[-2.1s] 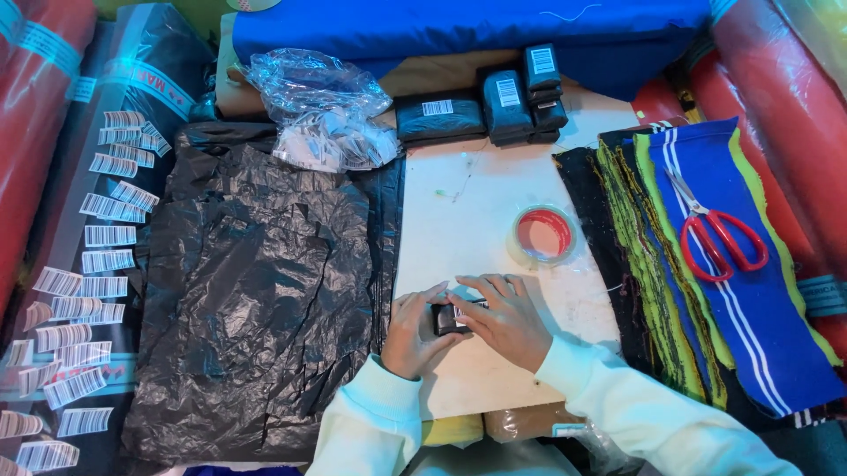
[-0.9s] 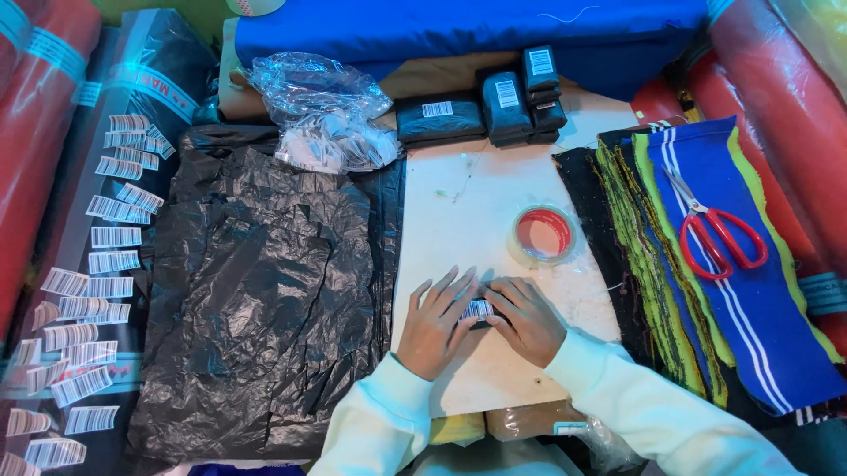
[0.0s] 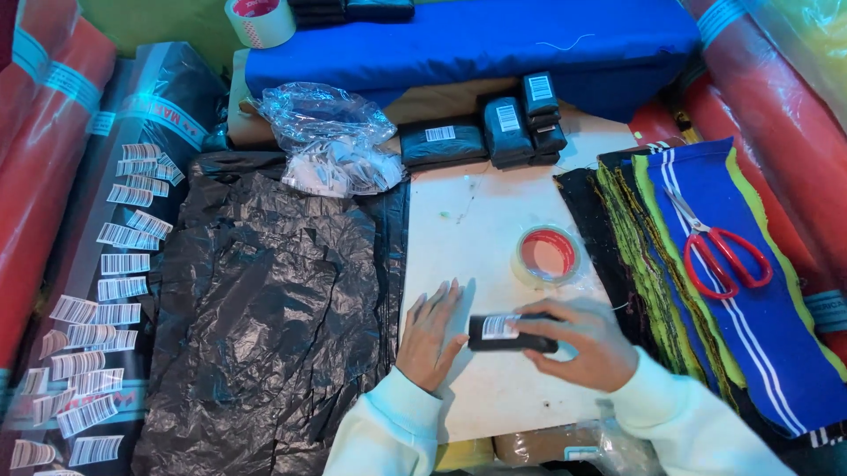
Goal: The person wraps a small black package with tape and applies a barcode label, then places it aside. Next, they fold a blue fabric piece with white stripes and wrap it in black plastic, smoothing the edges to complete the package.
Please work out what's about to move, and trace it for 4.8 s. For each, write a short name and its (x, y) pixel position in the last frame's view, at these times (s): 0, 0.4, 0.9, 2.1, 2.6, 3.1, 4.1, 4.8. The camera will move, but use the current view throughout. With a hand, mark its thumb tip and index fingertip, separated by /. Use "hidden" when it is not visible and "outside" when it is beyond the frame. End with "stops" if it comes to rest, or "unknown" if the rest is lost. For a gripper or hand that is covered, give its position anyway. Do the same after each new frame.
small black package with barcode label: (511, 333) (619, 113) (576, 131) stops
clear tape roll with red core: (547, 257) (547, 257) (547, 257) (547, 257) (547, 257) (543, 227) stops
small black plastic sheet: hidden hidden hidden hidden (319, 270) (383, 289) (472, 291) (471, 293)
left hand: (465, 339)/(458, 286) (465, 332)/(461, 288) (465, 327)/(461, 285) (470, 325)/(460, 292) (371, 308)/(339, 280) (476, 344)/(445, 303) (455, 321)/(449, 288) (454, 321)/(446, 285)
right hand: (527, 353)/(515, 324) (624, 124)/(630, 96) (573, 152)/(576, 124) (562, 163)/(562, 138) (536, 354)/(535, 313) (522, 302)/(526, 261) (542, 334)/(545, 318) (676, 266)/(715, 233)

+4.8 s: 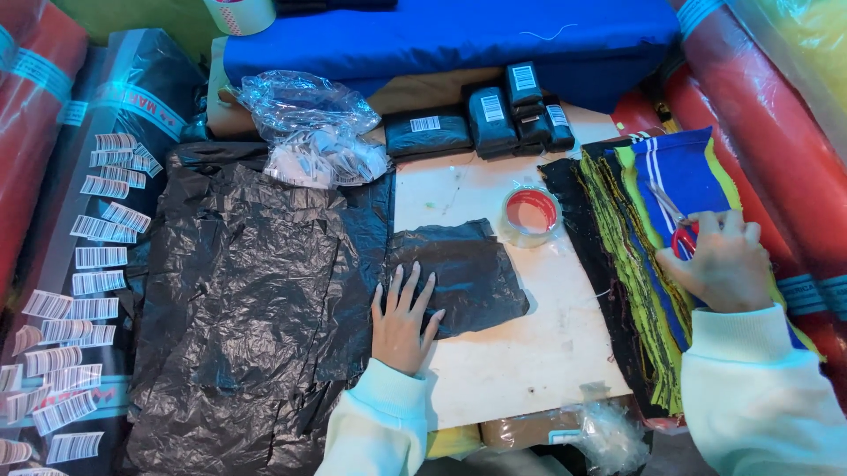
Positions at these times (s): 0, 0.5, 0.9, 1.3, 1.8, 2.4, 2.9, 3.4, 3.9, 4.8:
clear tape roll with red core: (529, 216) (529, 216) (529, 216) (529, 216) (529, 216) (529, 216) (529, 194) stops
red-handled scissors: (686, 233) (722, 225) (713, 244) (751, 223) (740, 198) (721, 215) stops
blue fabric piece with white stripes: (688, 192) (698, 239) (696, 248) (705, 253) (681, 264) (518, 400) (439, 359) (452, 371) (550, 328) (469, 299)
left hand: (441, 310)/(433, 275) (491, 329)/(483, 291) (683, 302)/(679, 283) (704, 291)/(705, 260) (720, 341)/(749, 324) (516, 341)/(533, 374) (444, 324)/(436, 316) (437, 301)/(432, 299) (458, 369)/(469, 362) (357, 309)/(334, 273)
right hand: (657, 253)/(694, 220) (712, 234)/(723, 223) (700, 223)/(703, 221) (733, 201)/(739, 197) (713, 191)/(729, 192) (563, 264)/(568, 202) (537, 222)/(527, 179) (474, 359)/(456, 346) (582, 256)/(563, 237) (568, 248)/(566, 247)

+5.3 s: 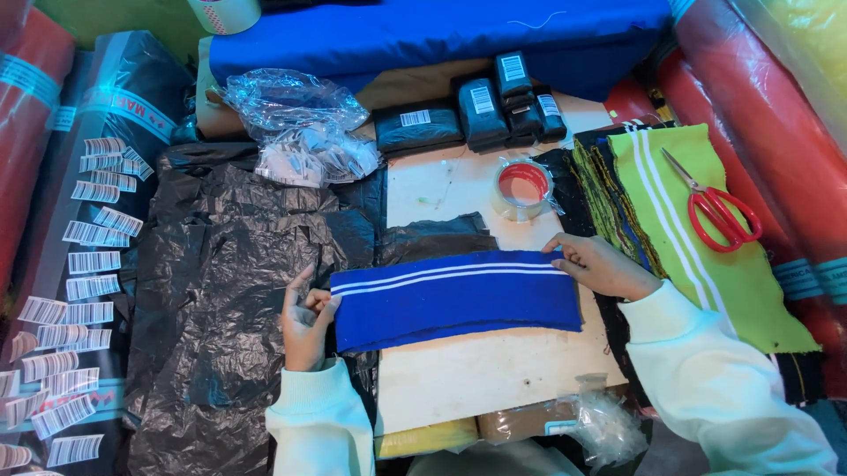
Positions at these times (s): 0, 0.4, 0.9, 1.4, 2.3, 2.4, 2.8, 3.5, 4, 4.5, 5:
blue fabric piece with white stripes: (457, 299) (457, 296) (455, 296) (455, 296) (454, 301) (454, 301) (479, 282) (457, 296) (452, 294) (452, 294) (454, 287)
left hand: (335, 298)/(309, 266) (334, 292)/(324, 264) (443, 320)/(437, 312) (445, 322)/(438, 327) (452, 322)/(456, 297) (450, 321)/(455, 295) (425, 310)/(422, 308) (399, 289)/(420, 295) (402, 285)/(401, 315) (404, 292)/(391, 263) (408, 292)/(394, 259)
right hand: (559, 257)/(548, 253) (554, 262)/(547, 258) (556, 263)/(553, 261) (557, 265)/(553, 264) (546, 272)/(551, 268) (544, 270)/(551, 266) (568, 236)/(563, 221) (501, 261)/(482, 226) (493, 286)/(510, 283) (480, 319)/(489, 299) (420, 330)/(425, 321)

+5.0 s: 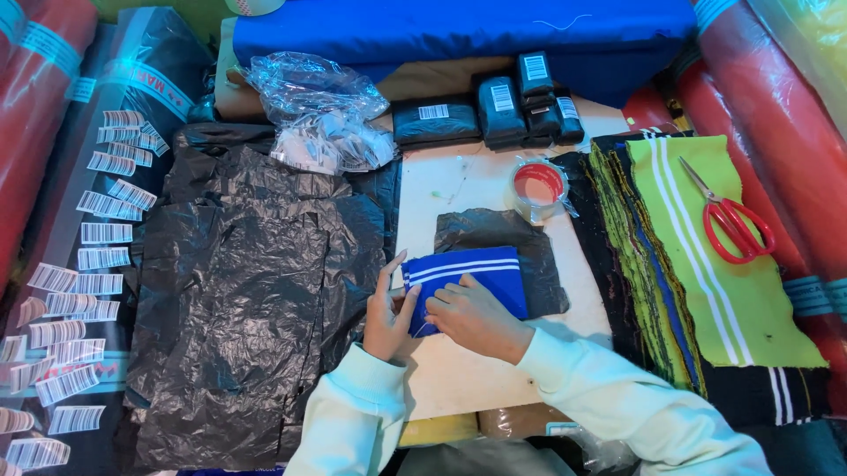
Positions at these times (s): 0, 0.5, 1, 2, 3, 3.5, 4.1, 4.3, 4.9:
left hand: (418, 286)/(407, 252) (414, 286)/(405, 259) (413, 284)/(410, 256) (416, 282)/(417, 256) (430, 293)/(409, 256) (417, 283)/(400, 257) (418, 284)/(412, 270) stops
right hand: (428, 325)/(433, 316) (544, 373)/(565, 380) (511, 320)/(509, 288) (526, 306)/(528, 312) (516, 305)/(516, 310) (521, 304)/(516, 302) (521, 298)/(525, 313) (518, 299)/(518, 315) (527, 303)/(515, 308)

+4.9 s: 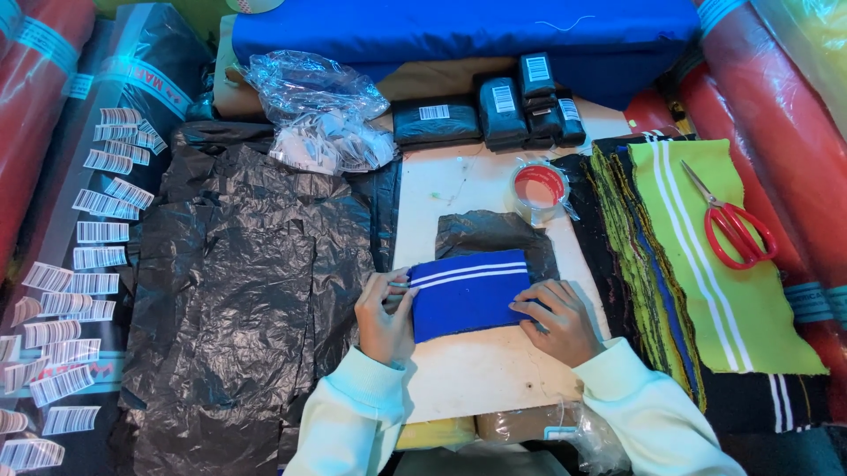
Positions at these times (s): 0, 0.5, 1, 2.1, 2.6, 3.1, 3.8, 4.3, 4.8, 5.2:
blue fabric piece with white stripes: (470, 294) (470, 295) (480, 293) (439, 293) (435, 300) (444, 299) (432, 295) (429, 300) stops
left hand: (417, 289)/(407, 270) (412, 291)/(419, 286) (442, 294)/(455, 278) (406, 273)/(409, 282) (418, 286)/(408, 279) (431, 298)/(433, 271) (441, 318)/(435, 289) (419, 300)/(419, 300) (413, 290)/(402, 288) (413, 290)/(404, 292)
right hand: (526, 307)/(514, 312) (522, 312)/(518, 322) (514, 304)/(508, 287) (441, 309)/(438, 286) (431, 302)/(422, 289) (434, 319)/(458, 259) (445, 306)/(455, 267) (440, 303)/(435, 282) (427, 313)/(419, 294) (422, 318)/(425, 288)

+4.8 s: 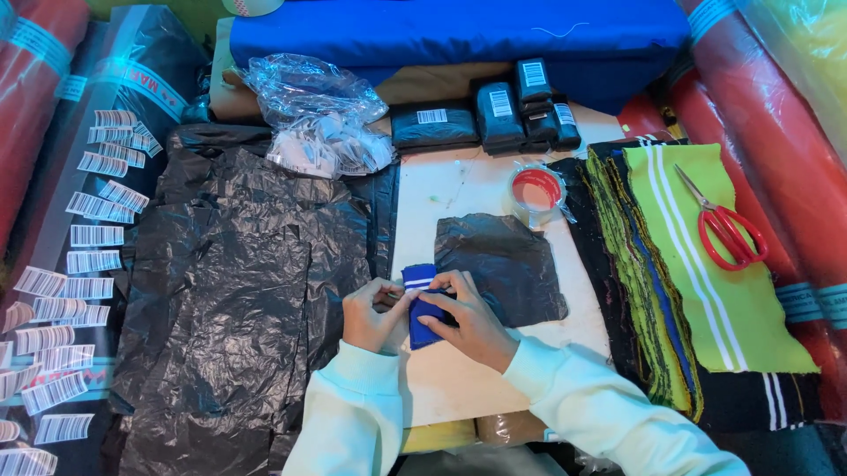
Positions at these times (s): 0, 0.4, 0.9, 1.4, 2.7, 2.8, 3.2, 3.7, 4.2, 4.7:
small black plastic sheet: (500, 270) (500, 270) (500, 270) (500, 270) (482, 288) (481, 289) (482, 298) stops
blue fabric piece with white stripes: (423, 307) (423, 307) (454, 306) (480, 285) (478, 280) (479, 280) (479, 288) stops
left hand: (412, 293)/(400, 292) (411, 294)/(403, 295) (443, 302)/(436, 298) (476, 294)/(469, 285) (429, 350)/(431, 271) (428, 347)/(432, 274) (442, 329)/(430, 268) (461, 322)/(463, 285) (466, 285)/(468, 275) (463, 283)/(460, 255)
right hand: (425, 317)/(417, 298) (421, 322)/(424, 292) (445, 299)/(448, 277) (480, 272)/(485, 252) (494, 270)/(496, 263) (496, 270)/(496, 265) (495, 273)/(495, 271) (489, 282)/(490, 281) (490, 283)/(494, 284) (487, 284)/(487, 257)

